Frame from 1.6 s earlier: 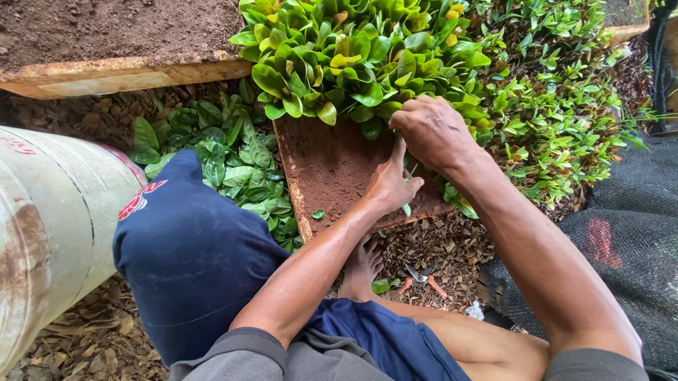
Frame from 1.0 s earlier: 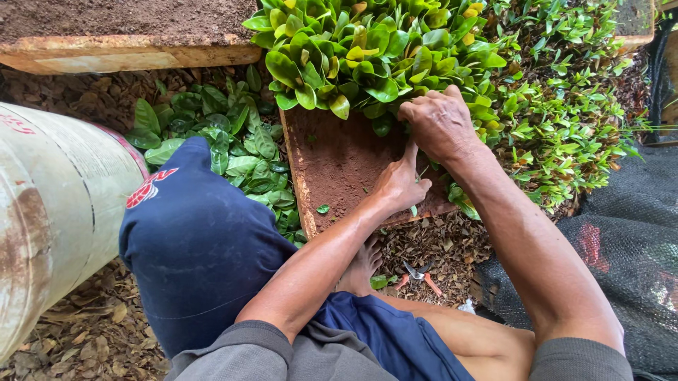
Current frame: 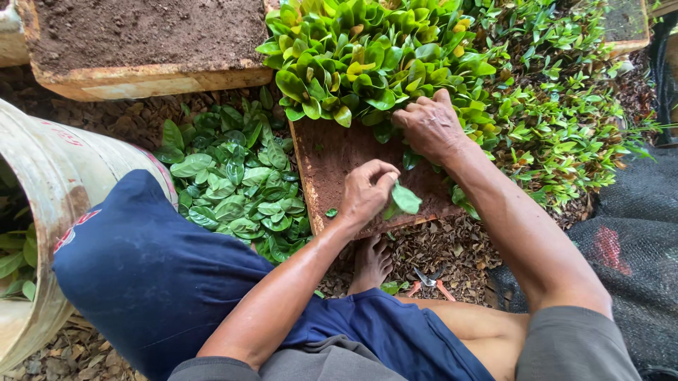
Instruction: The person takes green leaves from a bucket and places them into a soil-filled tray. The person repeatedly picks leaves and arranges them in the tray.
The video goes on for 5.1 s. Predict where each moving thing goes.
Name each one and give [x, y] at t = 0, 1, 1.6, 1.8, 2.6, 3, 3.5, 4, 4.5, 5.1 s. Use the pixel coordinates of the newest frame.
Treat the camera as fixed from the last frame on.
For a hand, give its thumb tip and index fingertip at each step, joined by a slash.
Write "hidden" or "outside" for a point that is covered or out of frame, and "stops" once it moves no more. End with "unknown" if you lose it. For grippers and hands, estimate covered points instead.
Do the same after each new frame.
green leafy cutting: [403, 199] [436, 145] [387, 104] [390, 109] hidden hidden hidden hidden hidden hidden
left hand: [392, 174]/[396, 174] [407, 148]/[383, 125] [429, 149]/[407, 120] [431, 146]/[409, 118] [421, 183]/[393, 140] [421, 202]/[396, 158] [395, 258]/[405, 243] outside [13, 142]/[10, 138] outside
right hand: [408, 135]/[400, 126] [432, 149]/[434, 135] [396, 112]/[388, 112] [400, 116]/[396, 114] [396, 111]/[389, 113] [391, 116]/[387, 115] [439, 137]/[447, 147] [431, 214]/[427, 199] [415, 203]/[408, 189] [216, 286]/[164, 251]

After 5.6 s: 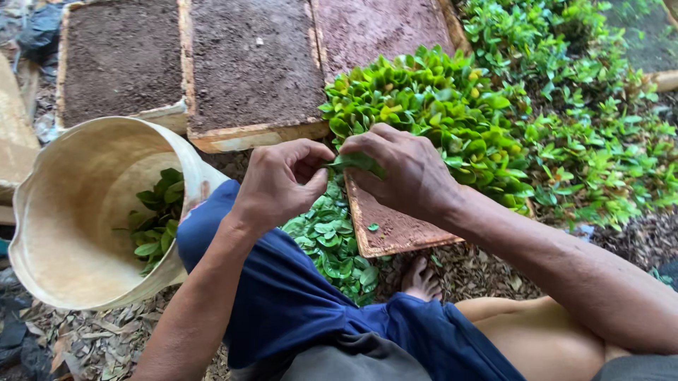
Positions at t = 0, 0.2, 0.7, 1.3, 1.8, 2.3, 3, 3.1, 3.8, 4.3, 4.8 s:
green leafy cutting: [353, 162] [358, 165] [361, 179] [355, 155] [371, 156] [378, 150] [418, 134] [437, 125] [479, 145] [456, 151] [423, 144]
left hand: [327, 174]/[331, 158] [313, 171]/[311, 165] [341, 184]/[338, 162] [325, 152]/[325, 146] [308, 191]/[286, 172] [359, 176]/[360, 143] [345, 162]/[341, 158] [321, 187]/[322, 185] [432, 192]/[403, 160] [456, 187]/[424, 155] [462, 181]/[434, 154]
right hand: [349, 173]/[348, 152] [357, 171]/[356, 157] [352, 177]/[349, 173] [354, 170]/[353, 157] [362, 157]/[360, 151] [364, 156]/[360, 147] [405, 139]/[404, 134] [422, 131]/[423, 125] [467, 153]/[468, 146] [452, 154]/[451, 147] [429, 149]/[429, 147]

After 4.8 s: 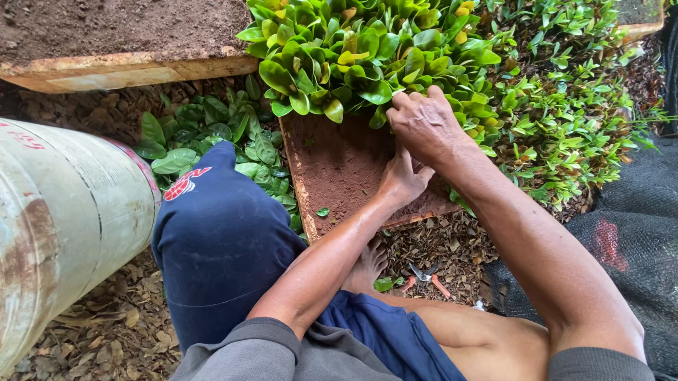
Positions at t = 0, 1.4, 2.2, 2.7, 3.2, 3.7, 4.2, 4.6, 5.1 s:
green leafy cutting: hidden hidden hidden hidden outside [259, 212] [281, 222] [265, 242] [274, 239]
left hand: [434, 166]/[403, 125] [373, 226]/[381, 198] outside [11, 185]/[4, 169] outside [228, 208]/[247, 196] [151, 199]/[152, 188] [207, 242]/[210, 229] [222, 257]/[222, 243]
right hand: [402, 127]/[401, 124] [397, 148]/[393, 147] [454, 145]/[456, 140] [402, 166]/[398, 156] outside/[23, 322] [270, 242]/[264, 218] [278, 217]/[277, 208] [278, 243]/[269, 229] [264, 272]/[263, 240]

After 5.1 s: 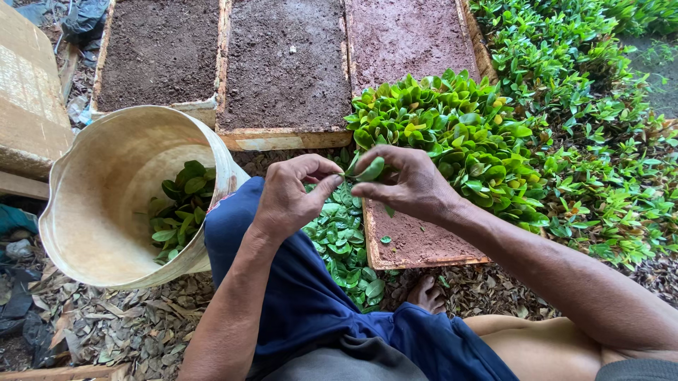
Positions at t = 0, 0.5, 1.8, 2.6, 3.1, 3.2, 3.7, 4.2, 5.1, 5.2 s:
green leafy cutting: [367, 174] [371, 178] [425, 148] [477, 167] [434, 162] [434, 167] [436, 167] hidden hidden hidden
left hand: [339, 180]/[340, 173] [353, 187]/[356, 170] [384, 150]/[386, 146] [463, 202]/[439, 167] [469, 209]/[452, 178] [470, 209]/[454, 180] [469, 208]/[455, 182] [469, 211]/[456, 182] [439, 260]/[448, 232] [390, 252]/[397, 229]
right hand: [359, 190]/[360, 176] [365, 188]/[364, 183] [411, 158]/[413, 139] [463, 167]/[466, 159] [438, 164]/[438, 162] [439, 164]/[440, 162] [439, 166]/[438, 162] [442, 169]/[442, 167] [462, 166]/[453, 153] [458, 187]/[453, 170]

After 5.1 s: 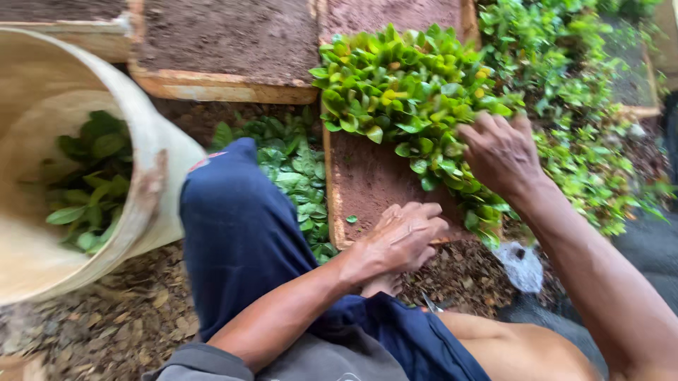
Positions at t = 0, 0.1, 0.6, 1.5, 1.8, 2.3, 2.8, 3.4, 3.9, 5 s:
green leafy cutting: hidden hidden hidden [124, 142] [86, 153] [63, 131] [324, 159] [342, 210] [342, 195] [375, 172]
left hand: [434, 253]/[448, 225] [395, 250]/[406, 226] [154, 184]/[154, 162] [117, 166]/[127, 144] [85, 170]/[57, 144] [43, 130]/[55, 131] [330, 178]/[336, 171] [343, 212]/[345, 200] [323, 178]/[315, 171] [283, 178]/[297, 159]
right hand: [467, 150]/[461, 135] [460, 173]/[459, 154] [464, 216]/[464, 200] [444, 221]/[443, 205] [427, 213]/[419, 195] [379, 221]/[366, 205] [368, 207]/[363, 177] [354, 234]/[350, 209] [360, 205]/[361, 198] [385, 181]/[394, 181]

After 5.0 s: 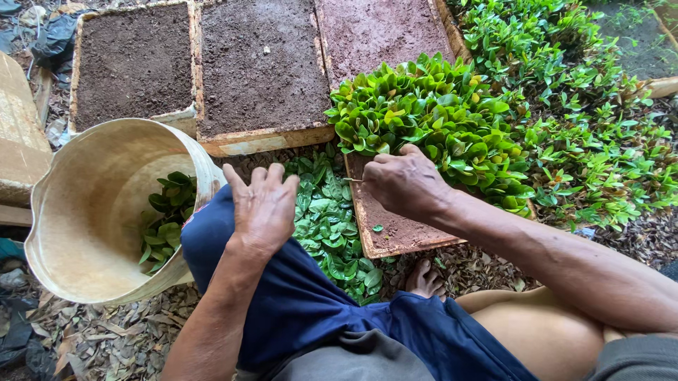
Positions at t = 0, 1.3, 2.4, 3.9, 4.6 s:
green leafy cutting: [356, 180] [461, 162] [411, 151] hidden hidden
left hand: [283, 202]/[291, 184] [437, 187]/[413, 156] [450, 195]/[426, 159] [446, 198]/[428, 169] [442, 204]/[434, 156]
right hand: [366, 185]/[375, 184] [448, 162]/[447, 156] [415, 151]/[409, 150] [409, 152]/[405, 154] [454, 159]/[444, 147]

